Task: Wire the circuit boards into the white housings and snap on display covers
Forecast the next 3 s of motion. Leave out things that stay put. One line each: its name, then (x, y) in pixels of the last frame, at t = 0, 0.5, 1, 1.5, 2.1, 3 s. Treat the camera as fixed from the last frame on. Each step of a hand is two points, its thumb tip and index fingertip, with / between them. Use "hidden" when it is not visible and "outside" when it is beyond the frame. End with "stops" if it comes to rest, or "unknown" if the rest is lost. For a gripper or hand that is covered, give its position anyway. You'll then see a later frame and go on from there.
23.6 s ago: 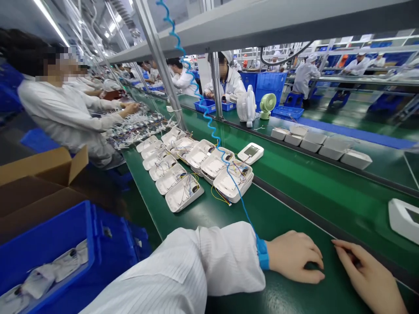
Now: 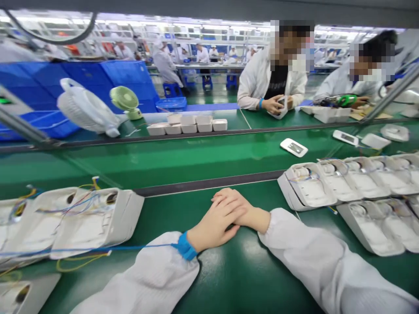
white housing with wires: (23, 295) (23, 295) (23, 295) (23, 295) outside (219, 234)
white display cover: (294, 147) (294, 147) (294, 147) (294, 147) (294, 147) (245, 154)
left hand: (237, 225)/(248, 210) (237, 226)/(250, 211) (231, 234)/(238, 217) (92, 297)/(90, 294) outside (216, 223)/(220, 213)

